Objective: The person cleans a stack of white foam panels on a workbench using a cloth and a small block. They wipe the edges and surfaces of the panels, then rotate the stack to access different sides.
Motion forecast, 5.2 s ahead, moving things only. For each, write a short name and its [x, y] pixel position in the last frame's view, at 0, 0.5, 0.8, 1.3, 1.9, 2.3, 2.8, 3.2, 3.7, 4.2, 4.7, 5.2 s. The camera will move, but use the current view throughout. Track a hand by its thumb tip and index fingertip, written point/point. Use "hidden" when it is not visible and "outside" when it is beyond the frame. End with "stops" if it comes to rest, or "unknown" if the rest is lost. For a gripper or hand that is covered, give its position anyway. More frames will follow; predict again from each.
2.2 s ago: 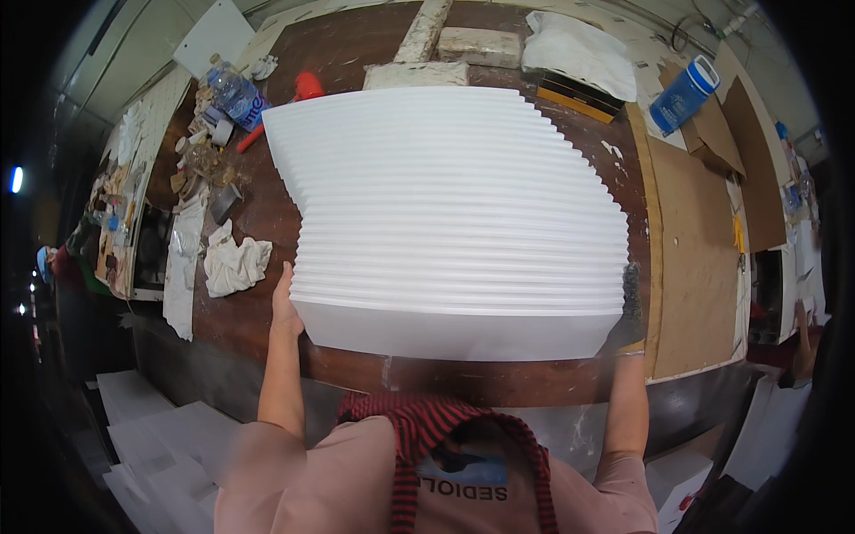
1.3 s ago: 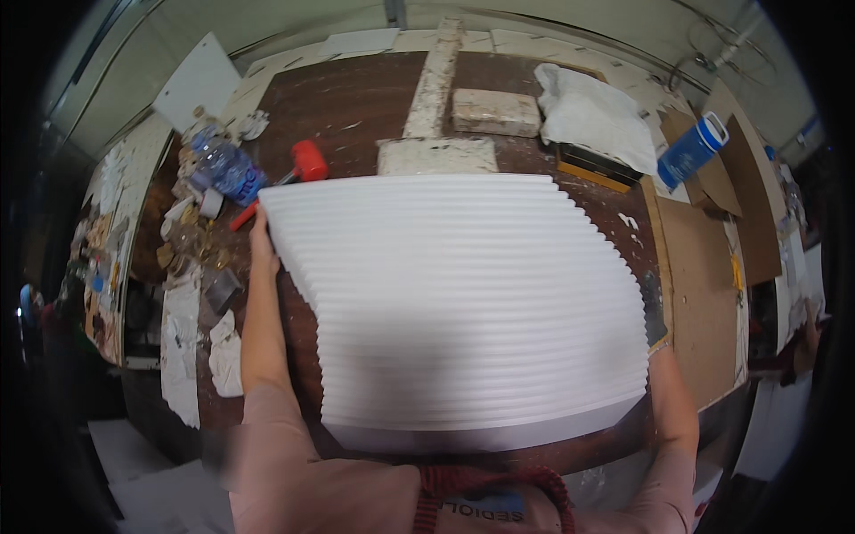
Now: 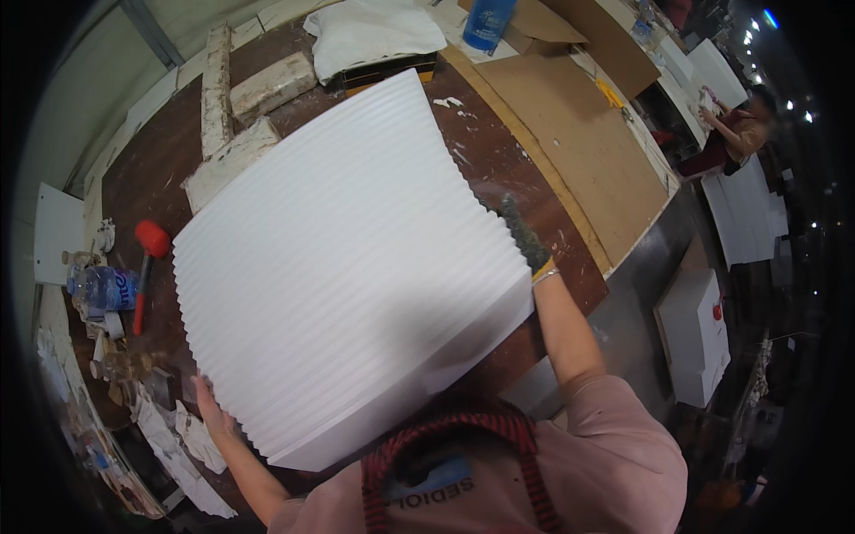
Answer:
stack of white panels: [354, 274] [339, 283] [336, 274] [334, 272] [338, 263] [338, 261] [335, 265] [328, 268] [336, 285] [345, 272] [354, 256] [328, 257]
left hand: [193, 374]/[201, 360] [182, 333]/[184, 317] [186, 284]/[177, 283] [181, 262]/[184, 276] [180, 263]/[182, 279] [175, 265]/[176, 292] [160, 273]/[168, 289] [168, 311]/[176, 336] [380, 413]/[356, 372] [370, 404]/[344, 376] [369, 405]/[341, 381] [191, 333]/[169, 324]
right hand: [519, 196]/[474, 198] [473, 225]/[462, 202] [442, 183]/[437, 158] [419, 123]/[435, 113] [421, 121]/[444, 106] [405, 148]/[425, 125] [429, 181]/[440, 154] [433, 268]/[447, 233] [410, 229]/[440, 196] [394, 224]/[427, 184] [430, 155]/[463, 132] [406, 137]/[432, 116]

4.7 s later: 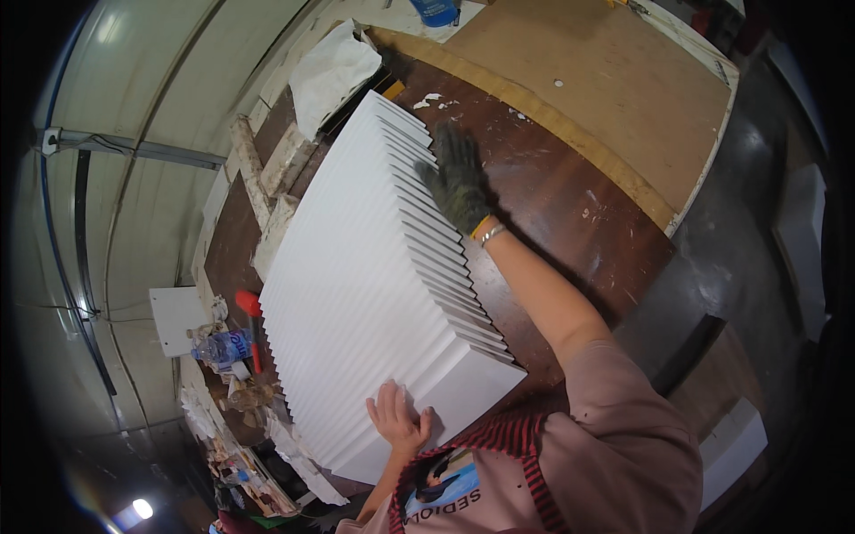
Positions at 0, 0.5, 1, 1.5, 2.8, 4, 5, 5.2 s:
stack of white panels: [371, 287] [370, 287] [376, 279] [381, 284] [371, 291] [375, 312] stops
left hand: [427, 406]/[398, 388] [286, 366]/[270, 362] [271, 323]/[271, 339] [271, 326]/[270, 342] [293, 362]/[282, 351] [395, 419]/[356, 399] [373, 422]/[346, 404] [379, 417]/[353, 398]
right hand: [411, 171]/[440, 129] [397, 157]/[418, 122] [404, 164]/[417, 129] [407, 161]/[421, 126] [423, 244]/[435, 197] [494, 401]/[486, 340] [462, 370]/[500, 286] [437, 372]/[464, 297]

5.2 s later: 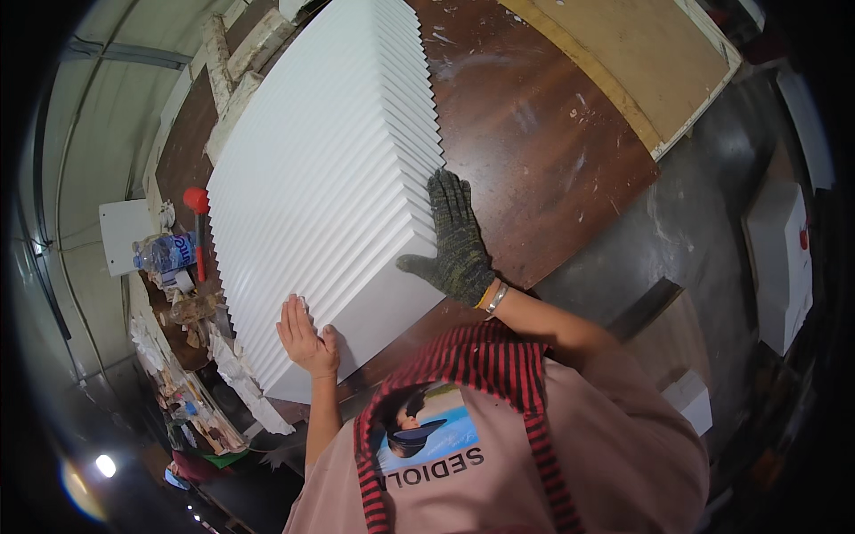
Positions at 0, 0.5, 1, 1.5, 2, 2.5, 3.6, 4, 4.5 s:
stack of white panels: [331, 194] [308, 230] [274, 273] stops
small white block: hidden hidden hidden hidden [232, 369] [227, 368] [215, 378] [222, 358] [230, 362]
thin metal scraper blade: hidden hidden hidden [260, 389] [244, 380] [240, 374] hidden hidden [242, 378]
left hand: [327, 320]/[299, 297] [347, 307]/[313, 286] [257, 388]/[248, 392] [263, 391]/[263, 390] [245, 381]/[247, 380] [243, 374]/[244, 374] [261, 383]/[270, 383] [249, 388]/[251, 388] [242, 378]/[243, 378]
right hand: [397, 262]/[436, 176] [422, 239]/[429, 177] [324, 371]/[295, 355] [255, 399]/[249, 391] [237, 378]/[234, 367] [228, 372]/[226, 365] [219, 384]/[210, 370] [230, 368]/[220, 353] [232, 368]/[230, 359]

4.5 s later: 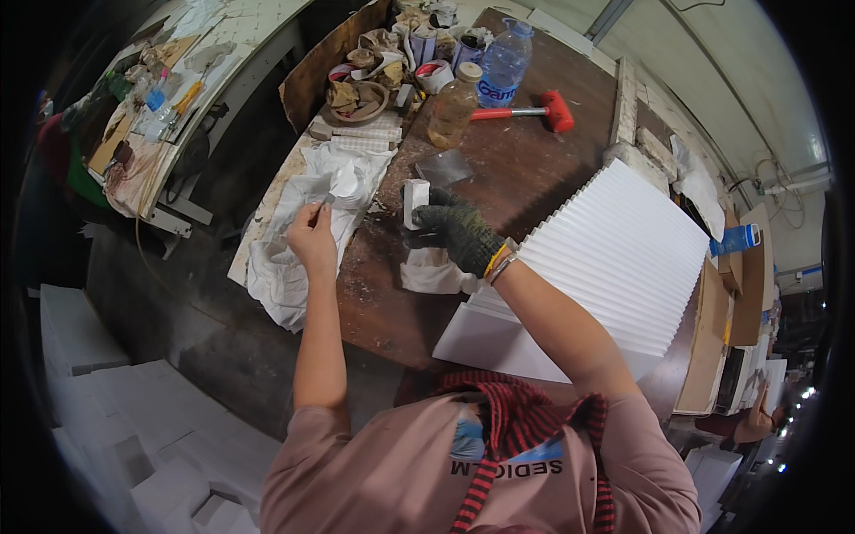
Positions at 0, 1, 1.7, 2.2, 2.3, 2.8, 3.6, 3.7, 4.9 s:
crumpled white cloth: [436, 270] [436, 270] [436, 270] [436, 270] [436, 270] [436, 270] [462, 240] [462, 239] [625, 344]
small white block: [415, 203] [380, 184] [378, 188] [388, 189] [383, 190] [381, 192] [578, 235] [593, 245] [655, 362]
thin metal scraper blade: [325, 203] [326, 189] [351, 192] [374, 194] [359, 191] [356, 187] hidden hidden hidden
left hand: [328, 205]/[323, 204] [307, 200]/[308, 206] [344, 214]/[341, 220] [355, 214]/[353, 222] [350, 210]/[348, 217] [345, 208]/[344, 216] [448, 262]/[452, 238] [440, 253]/[442, 232] [607, 331]/[609, 325]
right hand: [417, 212]/[409, 198] [390, 181]/[380, 189] [389, 177]/[380, 183] [394, 177]/[386, 184] [392, 180]/[383, 187] [394, 183]/[384, 190] [583, 251]/[564, 228] [610, 270]/[593, 246] [652, 367]/[661, 356]

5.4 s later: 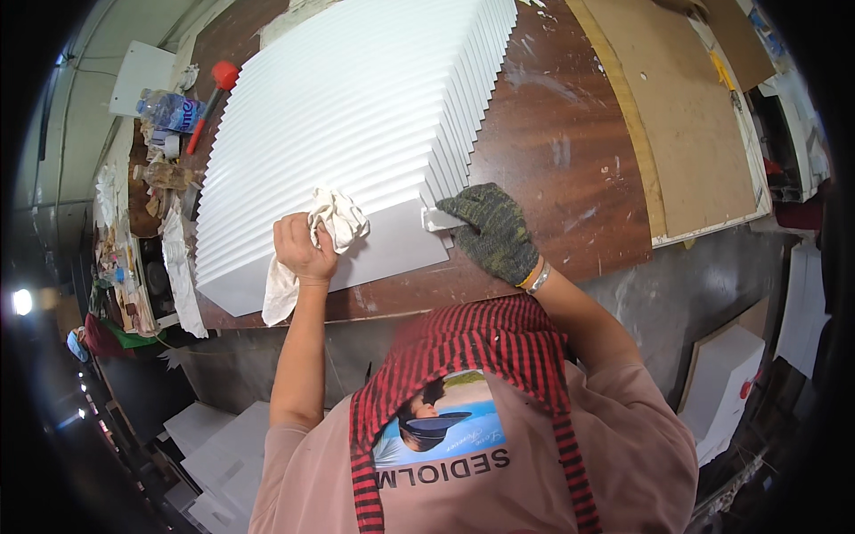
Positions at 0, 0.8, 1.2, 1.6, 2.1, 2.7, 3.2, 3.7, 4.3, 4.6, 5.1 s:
small white block: [442, 218] [461, 214] [462, 199] [456, 170] [458, 161] [472, 165] [476, 162] [477, 150] [478, 113] [479, 134] [487, 129]
right hand: [458, 228]/[445, 205] [470, 217]/[459, 195] [463, 204]/[462, 181] [460, 181]/[459, 161] [466, 173]/[462, 151] [476, 169]/[470, 151] [482, 166]/[474, 143] [484, 153]/[479, 134] [483, 124]/[479, 105] [483, 136]/[480, 117] [491, 130]/[486, 112]

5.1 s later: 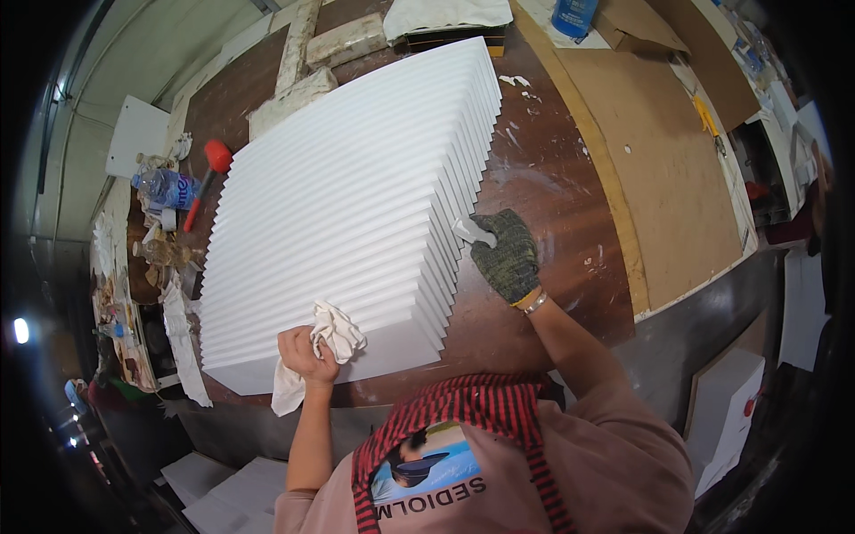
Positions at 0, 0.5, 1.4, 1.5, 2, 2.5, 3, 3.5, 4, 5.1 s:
small white block: [473, 232] [480, 222] [477, 179] [482, 203] [479, 162] [477, 182] [479, 160] [477, 144] [478, 122] [481, 103]
right hand: [477, 233]/[471, 215] [482, 223]/[479, 200] [476, 191]/[471, 169] [485, 208]/[481, 188] [483, 165]/[475, 147] [482, 175]/[472, 161] [477, 164]/[474, 143] [480, 148]/[473, 130] [473, 131]/[474, 113] [483, 109]/[479, 99]

